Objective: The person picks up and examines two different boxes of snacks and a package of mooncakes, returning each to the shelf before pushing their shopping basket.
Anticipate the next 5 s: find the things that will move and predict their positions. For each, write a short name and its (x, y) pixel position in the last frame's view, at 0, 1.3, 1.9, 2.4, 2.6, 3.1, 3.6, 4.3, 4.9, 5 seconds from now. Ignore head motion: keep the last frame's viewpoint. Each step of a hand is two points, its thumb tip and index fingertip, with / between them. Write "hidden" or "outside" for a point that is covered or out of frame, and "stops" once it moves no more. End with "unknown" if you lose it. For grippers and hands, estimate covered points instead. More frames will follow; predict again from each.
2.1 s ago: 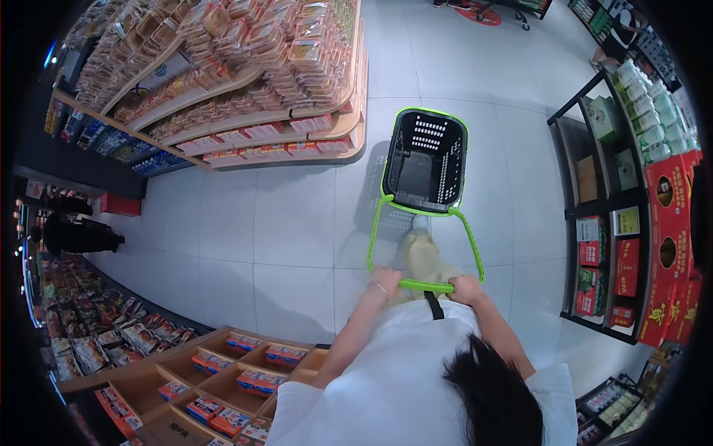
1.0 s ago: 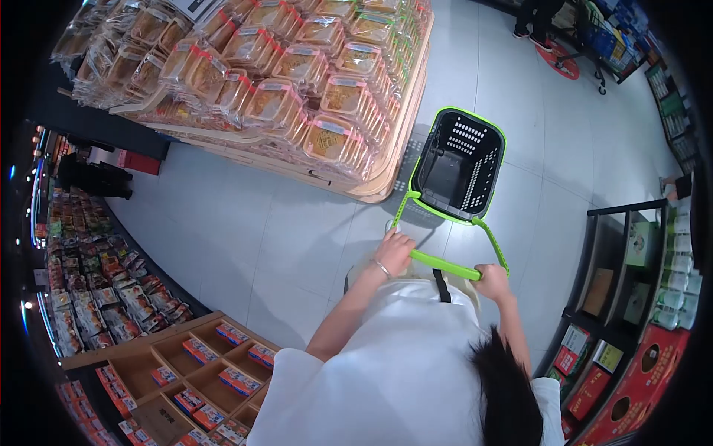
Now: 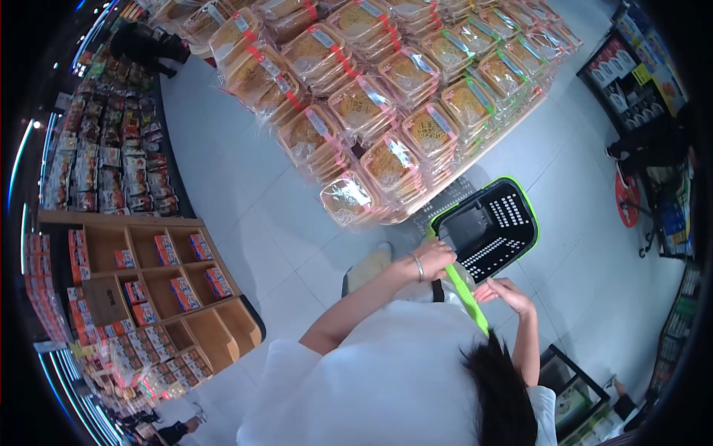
black shopping basket with green handle: (483, 230) (497, 217) stops
mooncake in clear and pink wrapper: (346, 197) (346, 194) (376, 202) (436, 215) (436, 215) (433, 217) stops
left hand: (445, 272)/(446, 264) (348, 209)/(363, 214) (373, 223)/(394, 231) (430, 226)/(438, 245) (428, 229)/(435, 241) (422, 225)/(420, 218) stops
right hand: (489, 279)/(480, 293) (451, 206)/(445, 218) (454, 204)/(441, 214) (460, 207)/(443, 207) (452, 211)/(439, 213) (451, 210)/(437, 213) (455, 205)/(436, 216) (457, 205)/(437, 212) stops

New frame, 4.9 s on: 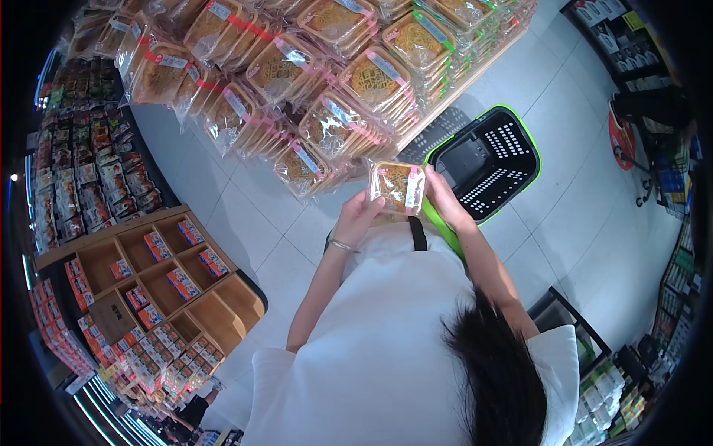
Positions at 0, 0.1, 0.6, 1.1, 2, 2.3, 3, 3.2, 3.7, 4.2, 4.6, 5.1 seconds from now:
black shopping basket with green handle: (482, 164) (482, 164) (482, 164) (482, 164) (482, 164) (482, 164) (478, 164) (479, 163) (478, 164) (472, 162) (474, 178) (474, 227)
mooncake in clear and pink wrapper: (397, 187) (397, 187) (399, 189) (313, 188) (294, 168) stops
left hand: (382, 200)/(383, 189) (382, 200)/(384, 189) (384, 201)/(385, 190) (299, 210)/(305, 200) (285, 191)/(292, 192) (291, 187)/(281, 184) (282, 193)/(263, 185) (299, 197)/(269, 188) (434, 229)/(425, 221) (418, 232)/(403, 235) (398, 254)/(386, 257) (378, 328)/(378, 320)
right hand: (426, 166)/(404, 173) (426, 166)/(404, 173) (428, 166)/(404, 173) (440, 154)/(405, 177) (434, 156)/(403, 176) (431, 156)/(403, 175) (424, 170)/(416, 166) (436, 172)/(429, 171) (466, 217)/(458, 223) (447, 271)/(447, 286) (430, 287)/(434, 298) (404, 334)/(405, 342)

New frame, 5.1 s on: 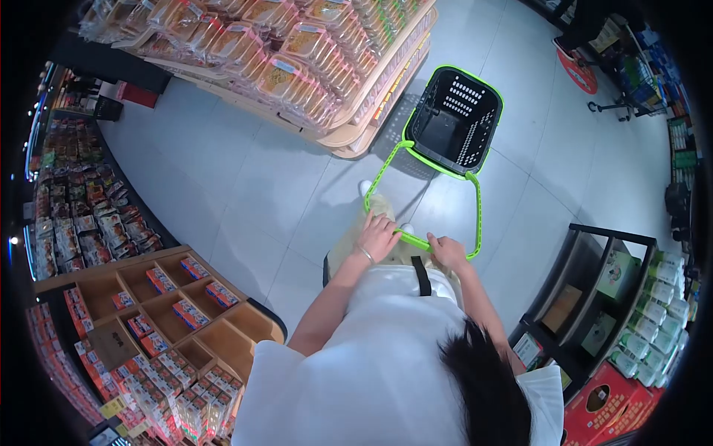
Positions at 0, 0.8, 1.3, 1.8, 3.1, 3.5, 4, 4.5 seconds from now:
black shopping basket with green handle: (453, 123) (370, 222) (317, 308) (313, 371) (264, 418) (268, 428) (256, 431) (244, 439)
left hand: (397, 233)/(394, 226) (336, 318)/(334, 314) (306, 359)/(302, 359) (296, 393)/(294, 393) (265, 428)/(264, 424) (269, 438)/(268, 435) (257, 438)/(256, 437) (244, 441)/(244, 440)
right hand: (429, 235)/(435, 255) (368, 323)/(380, 331) (342, 367)/(354, 373) (324, 402)/(329, 405) (270, 432)/(275, 434) (275, 441)/(280, 442) (263, 443)/(269, 445) outside

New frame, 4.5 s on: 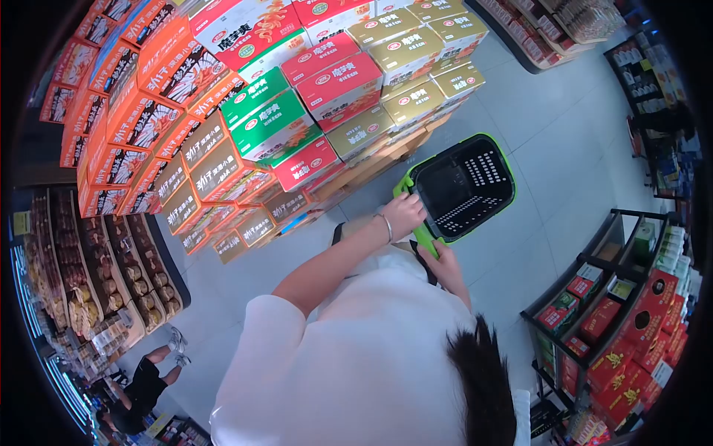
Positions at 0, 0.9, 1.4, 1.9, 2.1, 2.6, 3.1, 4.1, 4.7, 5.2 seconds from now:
black shopping basket with green handle: (461, 188) (389, 249) (347, 227) (328, 238) (317, 247) stops
left hand: (413, 222)/(415, 217) (352, 278)/(351, 277) (308, 270)/(308, 269) (308, 281)/(310, 280) (313, 279)/(312, 275) (305, 268)/(308, 255) (304, 270)/(312, 245) (163, 227)/(175, 232) (166, 224)/(181, 224) (167, 228)/(181, 224)
right hand: (421, 249)/(425, 252) (357, 303)/(362, 307) (309, 294)/(317, 298) (315, 303)/(322, 307) (317, 301)/(322, 308) (321, 294)/(321, 301) (313, 255)/(312, 264) stops

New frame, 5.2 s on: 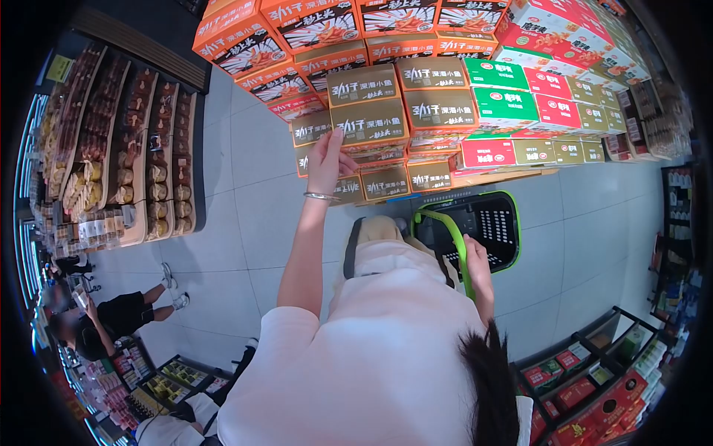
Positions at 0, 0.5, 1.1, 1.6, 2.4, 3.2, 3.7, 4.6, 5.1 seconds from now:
black shopping basket with green handle: (470, 232) (470, 232) (469, 233) (464, 234) (477, 233) (485, 233) (485, 236) (496, 240) (496, 240)
red and white konjac snack box: (488, 154) (488, 154) (488, 154) (488, 154) (488, 154) (488, 154) (495, 163) (469, 231) (467, 227)
left hand: (336, 130)/(349, 137) (337, 131)/(346, 134) (308, 154)/(315, 152) (303, 172)/(304, 170) (449, 181)/(454, 166) (476, 170)/(486, 154) (475, 176)/(491, 164) (466, 199)/(468, 177) (462, 196)/(464, 181)

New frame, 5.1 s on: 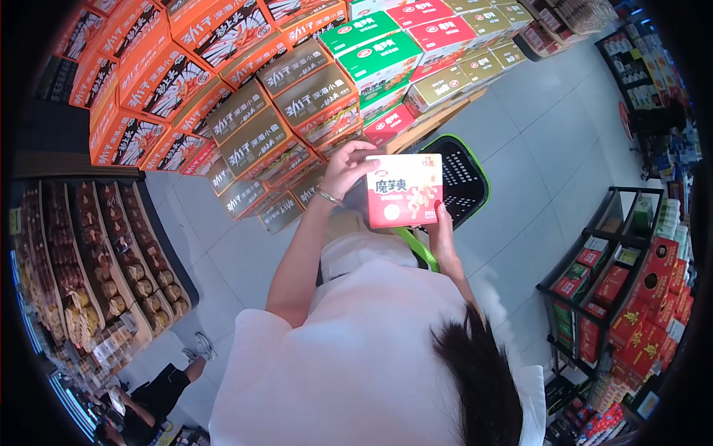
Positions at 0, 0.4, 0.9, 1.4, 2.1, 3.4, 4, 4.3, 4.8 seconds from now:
red and white konjac snack box: (404, 191) (405, 189) (398, 205) (405, 157) (410, 105) (397, 107) stops
left hand: (377, 165)/(374, 149) (371, 151)/(375, 149) (390, 165)/(390, 169) (408, 173)/(401, 135) (408, 125)/(399, 101) (394, 148)/(401, 120) (395, 144)/(400, 117) (396, 149)/(400, 119) (422, 211)/(415, 201)
right hand: (441, 202)/(421, 196) (439, 201)/(421, 197) (439, 205)/(420, 196) (434, 201)/(423, 190) (402, 231)/(406, 221) (397, 227)/(402, 221) (392, 231)/(394, 224) stops

